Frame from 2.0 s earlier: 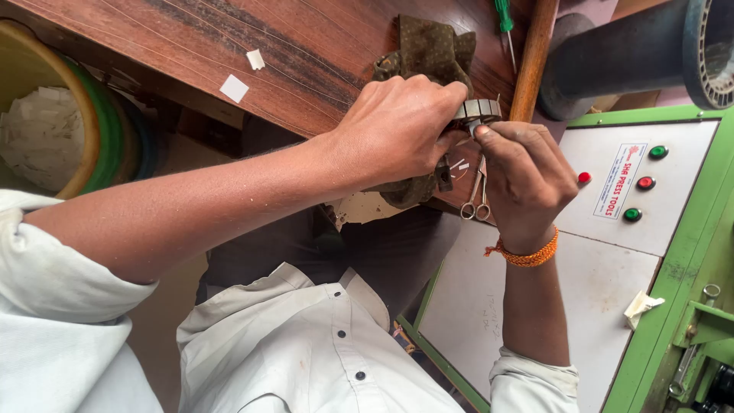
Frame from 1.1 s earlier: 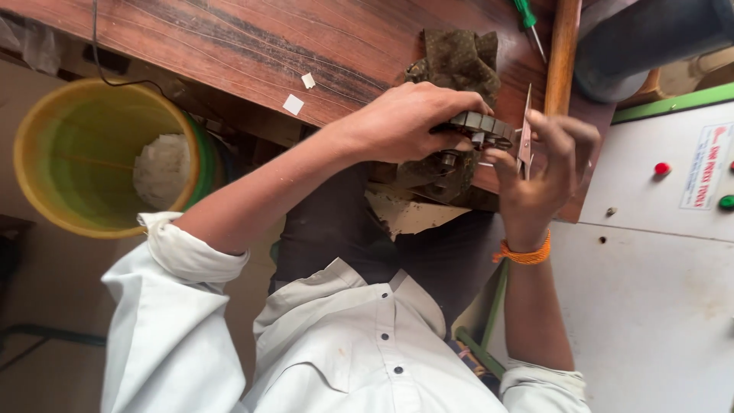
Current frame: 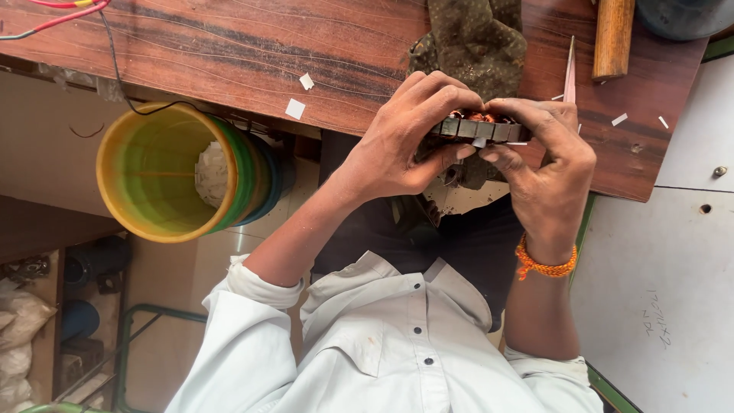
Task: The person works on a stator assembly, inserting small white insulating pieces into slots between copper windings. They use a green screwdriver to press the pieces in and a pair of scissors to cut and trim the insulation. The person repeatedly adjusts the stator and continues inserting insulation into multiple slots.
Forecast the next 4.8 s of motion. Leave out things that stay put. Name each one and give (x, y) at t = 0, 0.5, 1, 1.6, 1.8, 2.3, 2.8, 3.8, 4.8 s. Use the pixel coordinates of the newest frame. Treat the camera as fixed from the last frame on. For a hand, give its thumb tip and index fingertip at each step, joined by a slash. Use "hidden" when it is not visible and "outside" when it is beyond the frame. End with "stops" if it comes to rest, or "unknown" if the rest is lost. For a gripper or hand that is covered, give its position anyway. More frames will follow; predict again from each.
round stator with copper windings: (479, 130) (488, 140) (479, 161) (479, 163) (482, 158) (492, 112) (498, 104) (461, 142) (440, 117)
small white insulation piece: (479, 142) (491, 151) hidden hidden hidden hidden hidden hidden hidden
left hand: (469, 152)/(477, 106) (473, 162)/(477, 123) (460, 173)/(473, 145) (465, 191)/(468, 154) (468, 182)/(467, 150) (486, 133)/(487, 84) (487, 122)/(490, 84) (457, 152)/(458, 121) (439, 132)/(437, 100)
right hand: (477, 154)/(497, 110) (479, 146)/(501, 118) (471, 162)/(499, 134) (482, 169)/(499, 159) (497, 150)/(506, 144) (504, 124)/(522, 117) (507, 120)/(517, 112) (458, 148)/(479, 113) (448, 127)/(468, 105)

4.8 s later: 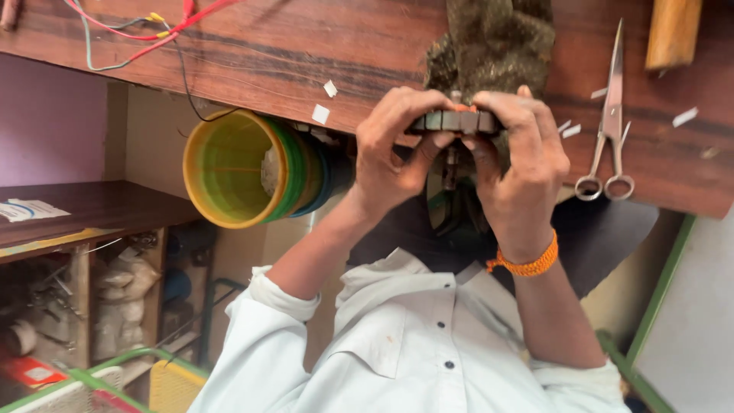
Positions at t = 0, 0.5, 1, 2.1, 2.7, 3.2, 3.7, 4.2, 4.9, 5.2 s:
round stator with copper windings: (454, 120) (480, 128) (488, 99) (492, 85) (481, 89) (487, 85) (496, 96) (489, 115) (514, 157) (512, 164)
green screwdriver: hidden hidden hidden (530, 97) (565, 108) (524, 97) (533, 119) (544, 195) (529, 222) (535, 224)
left hand: (454, 135)/(448, 104) (466, 146)/(463, 108) (495, 120)/(494, 67) (495, 108)/(505, 58) (480, 112)/(500, 60) (489, 106)/(505, 55) (499, 122)/(512, 71) (496, 137)/(452, 58) (515, 199)/(508, 135) (518, 206)/(513, 158)
right hand: (466, 130)/(484, 108) outside/(590, 1) outside (544, 128)/(524, 91) (561, 114)/(525, 95) (546, 115)/(516, 92) (557, 140)/(541, 110) (540, 204)/(547, 176) (529, 225)/(542, 205) (535, 231)/(546, 220)

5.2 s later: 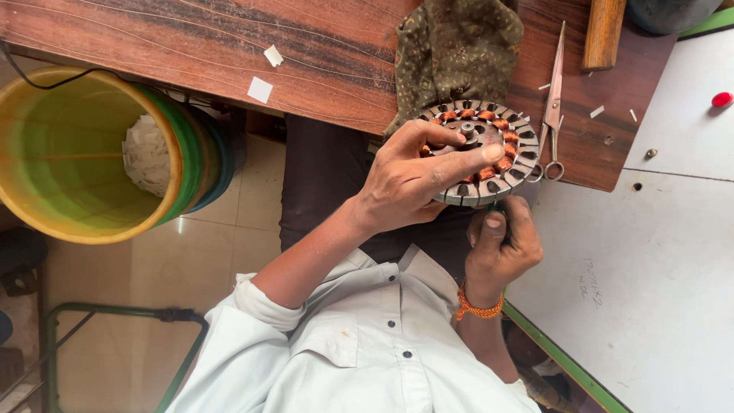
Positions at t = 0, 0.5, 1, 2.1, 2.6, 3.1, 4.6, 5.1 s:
round stator with copper windings: (477, 151) (477, 150) (464, 148) (464, 140) (471, 123) (455, 90) (481, 65) (482, 75)
green screwdriver: (494, 208) (484, 215) (466, 221) (473, 202) (482, 181) (490, 212) (603, 238) (633, 193)
left hand: (474, 190)/(491, 148) (468, 190)/(488, 147) (462, 188)/(486, 166) (444, 181)/(480, 119) (460, 145)/(477, 65) (454, 104)/(459, 69) (460, 83)/(520, 7) (482, 98)/(532, 21)
right hand: (494, 214)/(488, 199) (492, 221)/(482, 195) (481, 217)/(449, 216) (467, 207)/(474, 179) (475, 190)/(487, 156) (477, 203)/(481, 181) (615, 253)/(622, 223) (621, 191)/(707, 180)

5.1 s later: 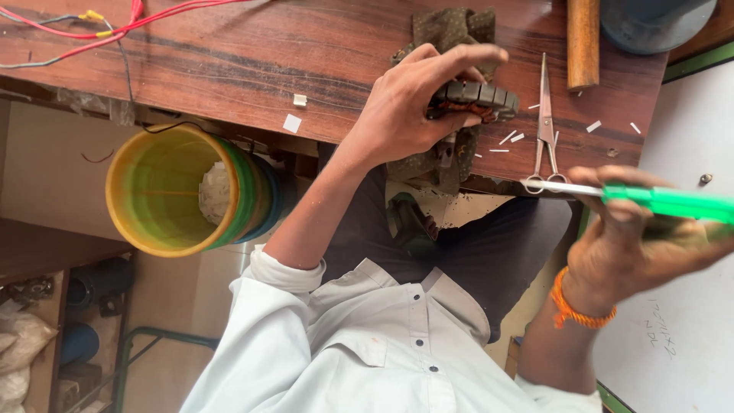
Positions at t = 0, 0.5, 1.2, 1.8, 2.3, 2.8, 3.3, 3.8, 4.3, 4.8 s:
round stator with copper windings: (471, 101) (467, 108) (466, 97) (462, 103) (459, 112) (451, 106) (461, 100) (454, 117) (453, 90) (452, 99)
green screwdriver: (637, 197) (576, 117) (563, 110) (589, 125) (571, 132) (552, 105) (536, 126) (599, 83) (545, 9) hidden
left hand: (478, 122)/(501, 53) (467, 125)/(495, 75) (477, 116)/(483, 73) (466, 120)/(470, 82) (456, 127)/(466, 92) (462, 124)/(468, 86) (466, 116)/(466, 76) (440, 123)/(451, 93) (432, 104)/(454, 72) (454, 130)/(454, 84)
right hand: (620, 195)/(714, 180) (540, 123)/(678, 82) (546, 110)/(621, 87) (585, 122)/(666, 103) (559, 135)/(635, 107) (528, 107)/(596, 87) (521, 127)/(593, 108) (536, 97)/(604, 37) (498, 93)/(507, 60) (460, 123)/(474, 74)

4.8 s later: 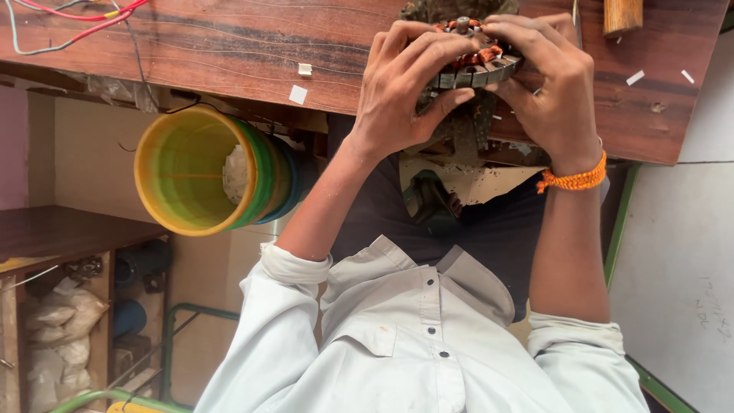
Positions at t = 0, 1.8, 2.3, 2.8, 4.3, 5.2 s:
metal scissors: (577, 29) (577, 29) (577, 29) (577, 29) (578, 86) (548, 185)
small white insulation piece: hidden hidden hidden hidden (537, 190) (552, 162)
right hand: (476, 84)/(491, 26) (502, 145)/(511, 148) (516, 153)/(511, 150) (481, 119)/(488, 118) (569, 157)/(595, 142) (516, 277)/(501, 222)

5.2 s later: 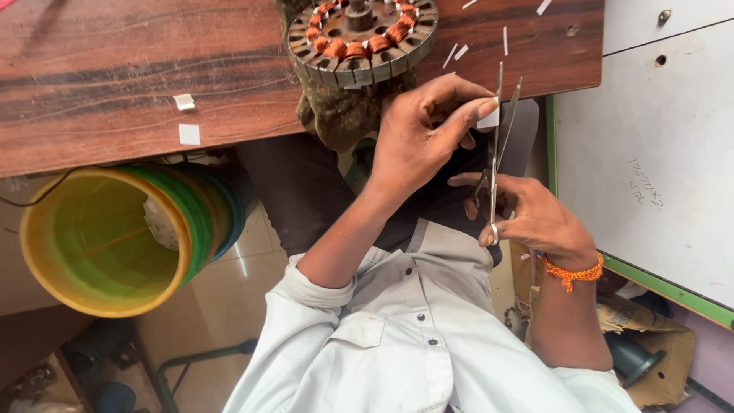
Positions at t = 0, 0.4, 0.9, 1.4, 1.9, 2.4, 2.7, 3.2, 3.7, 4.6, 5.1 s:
metal scissors: (497, 155) (501, 163) (505, 163) (497, 163) (597, 130) (494, 150) (480, 171) (505, 152) (417, 191) (427, 179) (450, 184)
small white insulation piece: (489, 117) (491, 122) (492, 122) (481, 120) (455, 172) (443, 195) (434, 186) (414, 166) (396, 152) (396, 142) (390, 143)
left hand: (485, 107)/(489, 99) (492, 108)/(493, 107) (493, 108)/(495, 107) (483, 98)/(485, 104) (458, 177)/(455, 137) (443, 203)/(443, 192) (430, 197)/(428, 190) (410, 165)/(418, 150) (389, 142)/(392, 142) (390, 127)/(393, 133) (378, 145)/(380, 118)
right hand: (487, 238)/(455, 186) (487, 247)/(468, 194) (486, 251)/(469, 195) (494, 234)/(483, 221) (486, 177)/(497, 134) (452, 198)/(455, 176) (432, 190)/(444, 178) (438, 188)/(442, 164) (430, 274)/(397, 223) (442, 246)/(429, 225) (436, 262)/(420, 206)

